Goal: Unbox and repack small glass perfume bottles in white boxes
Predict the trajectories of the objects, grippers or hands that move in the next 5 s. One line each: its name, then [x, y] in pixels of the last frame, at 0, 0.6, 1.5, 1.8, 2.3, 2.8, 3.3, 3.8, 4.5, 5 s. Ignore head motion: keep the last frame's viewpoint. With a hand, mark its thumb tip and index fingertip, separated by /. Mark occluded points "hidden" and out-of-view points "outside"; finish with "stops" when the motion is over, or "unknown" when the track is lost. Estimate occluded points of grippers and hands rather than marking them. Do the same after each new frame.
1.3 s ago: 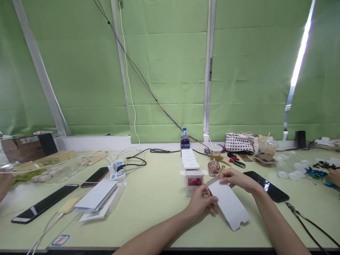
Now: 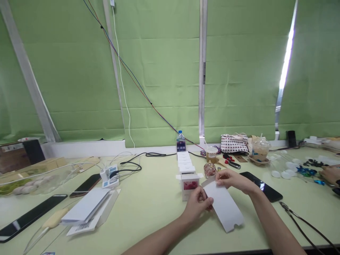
white cardboard box insert: [223, 204] [223, 206] [229, 209] [229, 210] [229, 211] [228, 211] [227, 214] [218, 202] [223, 195] [222, 200]
left hand: [215, 199]/[205, 200] [214, 199]/[204, 197] [217, 203]/[212, 187] [217, 204]/[211, 189] [216, 204]/[211, 191] [214, 198]/[214, 187] [211, 198]/[215, 199] [206, 196]/[214, 197] [212, 201]/[213, 203] [218, 213]/[215, 210]
right hand: [215, 183]/[220, 185] [215, 183]/[221, 185] [221, 185]/[212, 182] [219, 186]/[211, 182] [219, 186]/[212, 185] [216, 186]/[211, 188] [215, 179]/[209, 179] [229, 207]/[216, 184] [229, 197]/[223, 191] [226, 202]/[224, 190]

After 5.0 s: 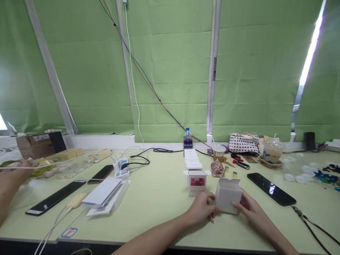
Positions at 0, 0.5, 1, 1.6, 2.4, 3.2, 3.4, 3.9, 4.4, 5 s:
white cardboard box insert: [228, 196] [229, 200] [229, 196] [236, 176] [206, 175] [208, 169] [214, 163] [212, 168] [212, 169] [209, 170]
white perfume box with red picture: [197, 183] [197, 183] [197, 183] [198, 184] [203, 186] [202, 184] [202, 190] [207, 195] [206, 195] [203, 193]
left hand: [224, 208]/[221, 205] [224, 211]/[221, 207] [187, 168]/[187, 166] [195, 180]/[196, 175] [197, 184]/[199, 179] [197, 186]/[198, 171] [202, 191]/[198, 174] [213, 206]/[207, 189] [214, 203]/[200, 171] [210, 199]/[195, 169]
right hand: [233, 198]/[231, 187] [234, 201]/[231, 193] [237, 196]/[234, 197] [242, 181]/[244, 179] [213, 173]/[214, 177] [215, 168]/[214, 168] [219, 163]/[219, 163] [215, 167]/[217, 166] [215, 166]/[217, 166] [212, 170]/[215, 172]

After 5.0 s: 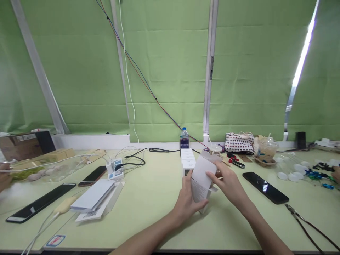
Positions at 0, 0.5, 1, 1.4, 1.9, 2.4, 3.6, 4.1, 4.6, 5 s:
white cardboard box insert: [205, 171] [203, 173] [204, 175] [202, 176] [203, 176] [196, 177] [198, 181] hidden hidden hidden
white perfume box with red picture: [200, 196] [200, 198] [201, 197] [199, 195] [197, 192] [195, 189] [197, 193] [202, 196] [201, 199] [200, 199]
left hand: [206, 201]/[191, 170] [208, 204]/[193, 172] [209, 205]/[193, 174] [206, 202]/[192, 176] [203, 199]/[192, 175] [201, 196]/[186, 170] [201, 199]/[192, 185] [203, 204]/[197, 187] [192, 192]/[190, 177] [200, 200]/[192, 181]
right hand: [209, 171]/[212, 173] [208, 173]/[213, 177] [211, 174]/[218, 179] [207, 176]/[206, 176] [208, 175]/[209, 181] [204, 184]/[204, 191] [206, 174]/[203, 179] [205, 177]/[203, 179] [204, 178]/[202, 183] [204, 178]/[202, 182]

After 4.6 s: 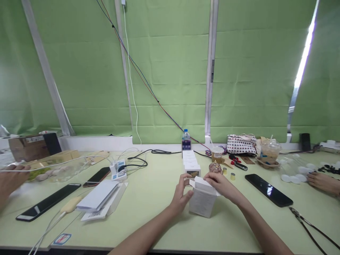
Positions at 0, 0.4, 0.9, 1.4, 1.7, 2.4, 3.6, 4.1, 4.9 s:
white perfume box with red picture: [202, 200] [201, 200] [201, 202] [200, 196] [200, 195] [196, 190] [195, 187] stops
round glass perfume bottle: [215, 169] [215, 169] [215, 169] [215, 169] [215, 169] [215, 169] [223, 195] stops
gold bottle cap: [233, 176] [233, 176] [233, 176] [233, 176] [233, 176] [233, 176] [233, 176] [232, 175] [244, 201]
left hand: [194, 192]/[192, 178] [201, 201]/[194, 181] [201, 204]/[194, 185] [200, 196]/[193, 182] [200, 196]/[193, 183] [195, 191]/[188, 178] [223, 198]/[218, 181] [227, 202]/[225, 192] [224, 202]/[225, 192]
right hand: [206, 179]/[204, 184] [205, 179]/[204, 183] [203, 180]/[206, 186] [202, 177]/[201, 184] [202, 178]/[204, 189] [210, 169]/[207, 168] [227, 193]/[227, 191] [232, 174]/[231, 170] [242, 195]/[239, 193]

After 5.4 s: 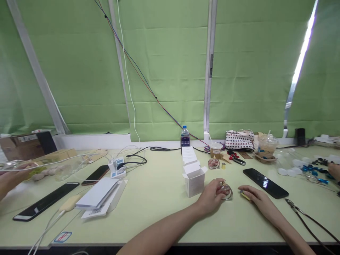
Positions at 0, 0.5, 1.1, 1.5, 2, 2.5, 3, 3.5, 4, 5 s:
small gold bottle collar: [249, 199] [244, 198] [240, 198] [239, 197] [225, 178] [226, 181] [225, 180] [222, 182] stops
right hand: [242, 190]/[239, 191] [239, 198]/[232, 198] [247, 192]/[240, 187] [240, 194]/[236, 195] [225, 177]/[225, 177] [228, 176]/[226, 175] [226, 178]/[224, 178] [225, 180]/[222, 180] [224, 181]/[222, 180] [233, 176]/[229, 173]

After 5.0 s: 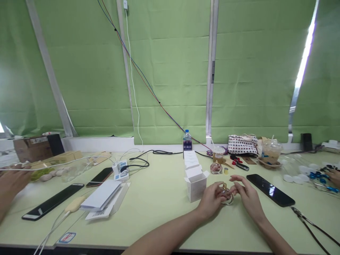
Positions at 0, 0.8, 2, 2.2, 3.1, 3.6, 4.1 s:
gold bottle cap: hidden [225, 171] [226, 183] stops
left hand: [224, 200]/[226, 183] [222, 201]/[219, 178] [221, 201]/[228, 191] [222, 201]/[228, 190] [222, 202]/[226, 192] [223, 202]/[226, 193] [224, 200]/[224, 189]
right hand: [236, 181]/[232, 178] [229, 174]/[227, 171] [233, 187]/[227, 185] [232, 187]/[227, 184] [231, 188]/[225, 184] [228, 187]/[225, 184] [224, 185]/[221, 186]

